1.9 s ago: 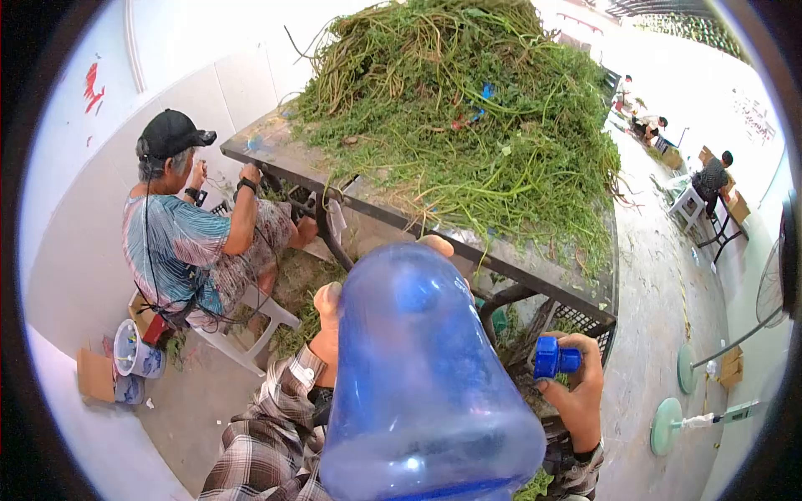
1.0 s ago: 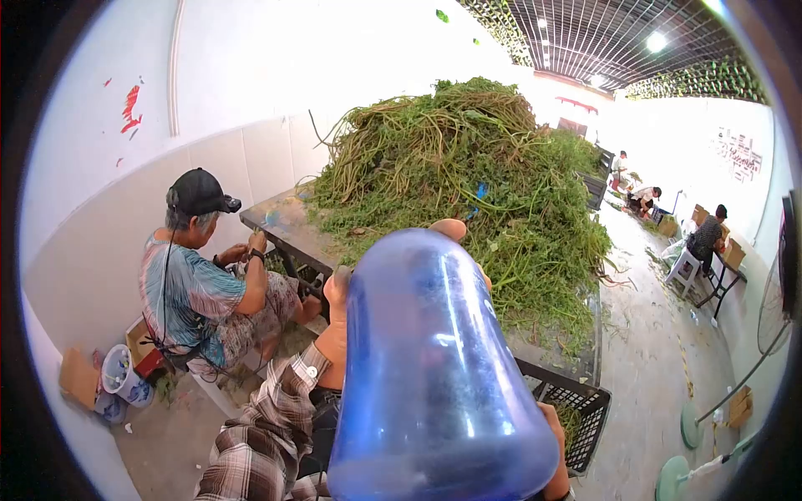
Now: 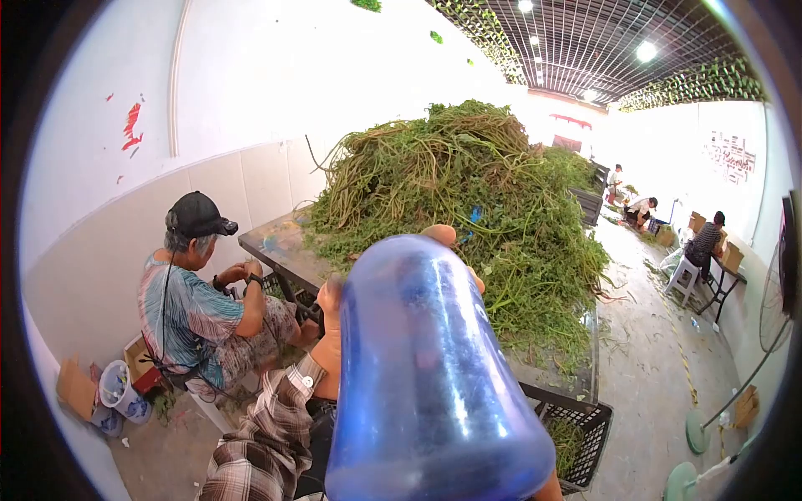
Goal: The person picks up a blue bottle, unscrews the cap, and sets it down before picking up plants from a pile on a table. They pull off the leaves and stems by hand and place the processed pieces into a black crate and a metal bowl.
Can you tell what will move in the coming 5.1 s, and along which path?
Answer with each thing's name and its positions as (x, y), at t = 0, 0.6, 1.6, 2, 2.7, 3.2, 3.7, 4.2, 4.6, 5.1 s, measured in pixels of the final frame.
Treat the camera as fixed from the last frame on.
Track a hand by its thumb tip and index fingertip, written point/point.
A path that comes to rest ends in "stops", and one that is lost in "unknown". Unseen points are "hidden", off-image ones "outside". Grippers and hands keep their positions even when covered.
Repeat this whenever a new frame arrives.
translucent blue bottle: (426, 372) (423, 367) (427, 364) (418, 411) (415, 442) (407, 439) (402, 441) (400, 442) (393, 436) (390, 441)
blue bottle cap: hidden hidden hidden (522, 444) (467, 430) (446, 423) (437, 425) (442, 431) (442, 434) (439, 442)
left hand: (339, 280)/(448, 223) (333, 273)/(447, 217) (332, 272)/(449, 214) (346, 336)/(428, 303) (367, 414)/(399, 424) (361, 413)/(391, 423) (356, 413)/(386, 423) (356, 416)/(384, 424) (357, 418)/(385, 426) (356, 423)/(379, 427)
right hand: (506, 456)/(518, 429) (502, 455)/(513, 429) (500, 453)/(508, 430) (500, 456)/(513, 433) (463, 456)/(472, 417) (447, 449)/(452, 404) (438, 449)/(438, 405) (439, 454)/(440, 412) (437, 452)/(440, 416) (432, 459)/(438, 425)

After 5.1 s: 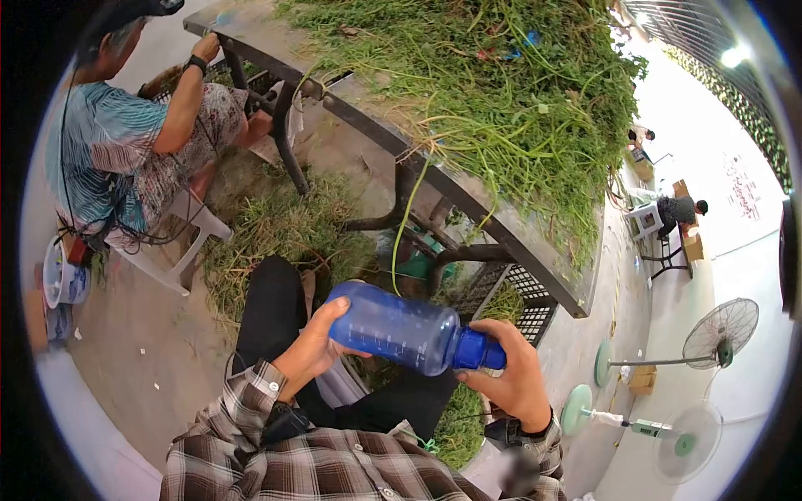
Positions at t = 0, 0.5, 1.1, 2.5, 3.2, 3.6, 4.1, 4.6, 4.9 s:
translucent blue bottle: (395, 329) (376, 314) (370, 274) (395, 257) (396, 271) (380, 263) (380, 263) (388, 256) (400, 218)
blue bottle cap: (477, 351) (425, 306) (369, 258) hidden hidden hidden hidden hidden hidden
green bag: (416, 266) (416, 266) (416, 266) (416, 266) (416, 266) (408, 258) (406, 263) (405, 260) (408, 241)
left hand: (342, 297)/(365, 292) (338, 288)/(344, 278) (311, 220)/(317, 217) (330, 247)/(337, 246) (332, 247)/(337, 245) (331, 248)/(337, 246) (334, 245)/(339, 245) (337, 245)/(342, 245) (340, 247)/(346, 245)
right hand: (464, 373)/(478, 325) (431, 344)/(439, 313) (385, 290)/(385, 268) (404, 266)/(411, 256) (408, 267)/(413, 262) (387, 269)/(390, 269) (382, 281)/(382, 288) (405, 258)/(401, 263) (418, 254)/(415, 257)

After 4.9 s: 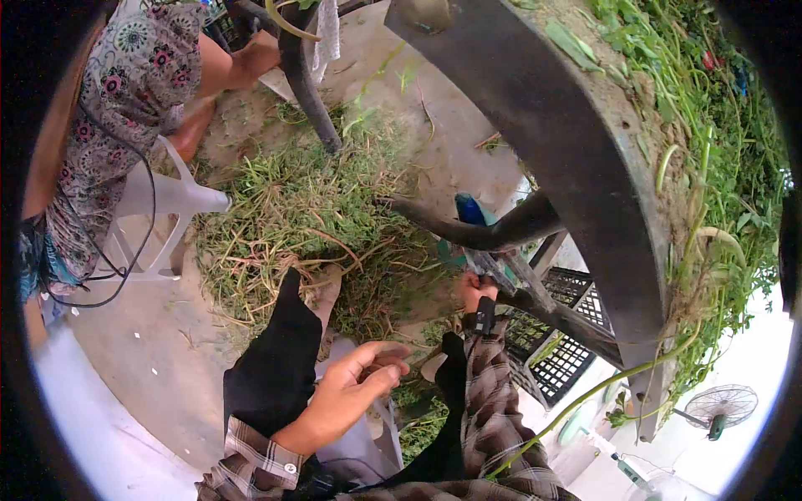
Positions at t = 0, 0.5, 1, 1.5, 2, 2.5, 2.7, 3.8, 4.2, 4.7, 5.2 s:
green bag: (472, 242) (464, 228) (458, 233) (462, 251) stops
left hand: (396, 370)/(405, 350) (407, 373)/(414, 354) (415, 379)/(423, 361) (405, 368)/(416, 351) (299, 450)/(314, 421) outside outside outside outside/(370, 494) outside outside/(465, 485)
right hand: (486, 271)/(483, 277) (474, 266)/(462, 254) (455, 264)/(444, 263) (480, 296)/(472, 298) (612, 442)/(610, 439) (641, 420)/(673, 402) (640, 422)/(674, 403) (642, 421)/(673, 412) stops

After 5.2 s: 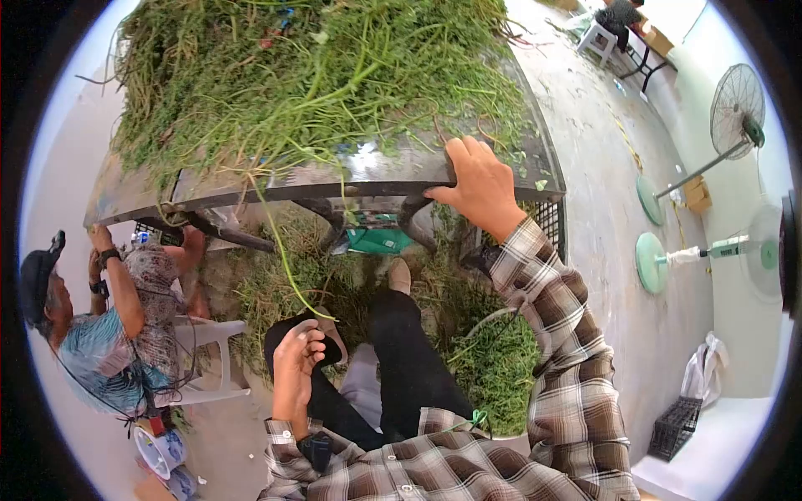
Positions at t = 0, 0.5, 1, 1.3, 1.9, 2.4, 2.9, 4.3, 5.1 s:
thick green plant stem: hidden hidden (312, 110) (312, 110) (312, 110) (312, 110) (293, 98) (206, 254) (281, 285)
leafy green sprig: hidden hidden hidden hidden hidden hidden hidden (88, 280) (201, 259)
left hand: (302, 334)/(312, 323) (340, 323)/(350, 309) (318, 370)/(322, 344) (306, 370)/(314, 343) (225, 340)/(246, 343) (200, 205)/(205, 189) (231, 134)/(234, 134) (196, 322)/(206, 319) (303, 361)/(298, 348)
right hand: (438, 192)/(455, 156) (475, 187)/(486, 172) (540, 290)/(534, 291) (509, 272)/(501, 273) (320, 174)/(327, 165) (316, 170)/(326, 159) (318, 169)/(326, 155) (297, 255)/(294, 253) (307, 348)/(300, 348)

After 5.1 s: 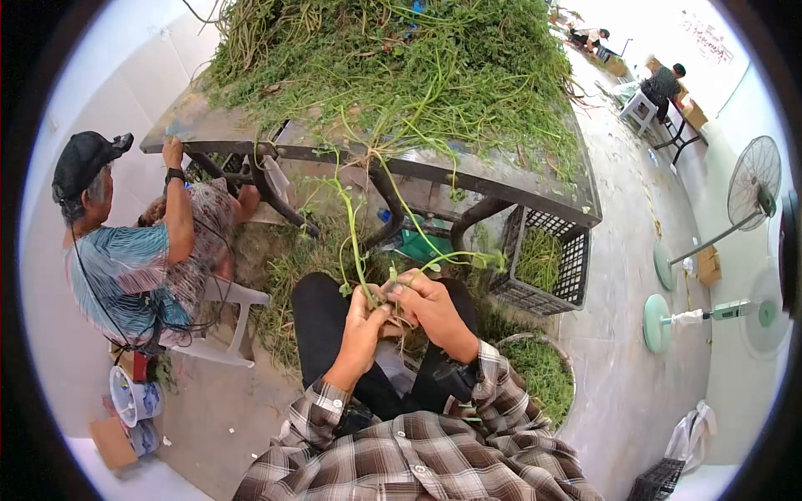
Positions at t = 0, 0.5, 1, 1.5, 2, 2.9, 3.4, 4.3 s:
thick green plant stem: (356, 248) (358, 253) (376, 256) (400, 249) (391, 245) (404, 272) (418, 280) (402, 281)
thin green stem with root: (449, 258) (429, 249) (438, 288) (442, 273) (435, 282) (430, 297) (439, 316) hidden
leafy green sprig: (320, 188) (339, 184) (349, 174) (389, 165) (386, 175) (392, 185) (425, 203) (651, 312)
left hand: (385, 303)/(383, 291) (388, 302)/(387, 297) (396, 317)/(403, 321) (392, 313)/(398, 316) (393, 323)/(402, 327) (390, 325)/(391, 338) (398, 314)/(398, 325) (371, 325)/(365, 342)
right hand: (399, 288)/(388, 289) (403, 279)/(392, 287) (493, 216)/(487, 231) (504, 227)/(490, 228) (401, 244)/(386, 248) (425, 235)/(411, 244) (433, 265)/(426, 274) (632, 315)/(627, 318)

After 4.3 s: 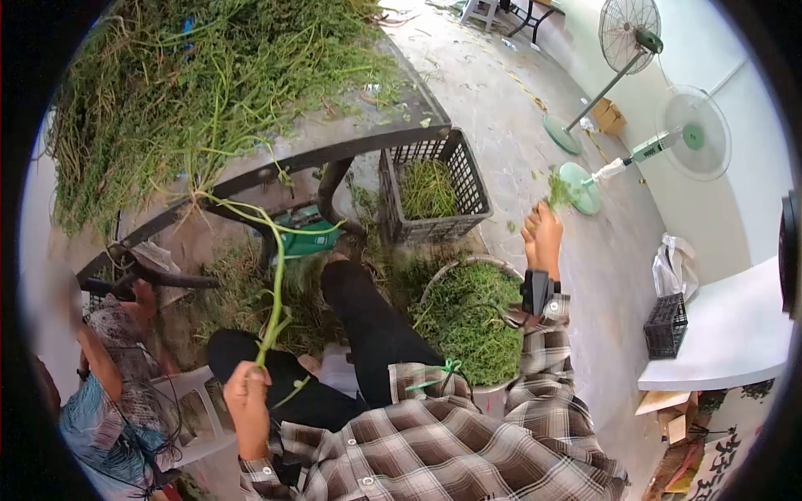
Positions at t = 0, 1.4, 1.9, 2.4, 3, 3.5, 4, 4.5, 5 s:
thick green plant stem: (277, 298) (190, 331) (205, 322) (215, 306) (276, 299) (275, 280) (205, 335) (191, 330) (197, 313)
thin green stem with root: hidden (278, 360) (274, 322) (289, 339) (297, 424) (283, 410) (299, 312) (310, 266) (376, 228)
left hand: (256, 367)/(266, 383) (224, 352)/(228, 340) (250, 345)/(254, 336) (253, 342)/(265, 337) (271, 343)/(281, 346) (274, 332)/(284, 340) (256, 341)/(267, 337) (258, 337)/(269, 338) (239, 347)/(253, 355)
right hand: (538, 203)/(534, 209) (312, 349)/(303, 335) (305, 352)/(304, 353) (305, 361)/(308, 367) (317, 380)/(314, 377) (308, 364)/(307, 358) (297, 339)/(301, 342) (291, 309)/(294, 320) (338, 265)/(337, 283)

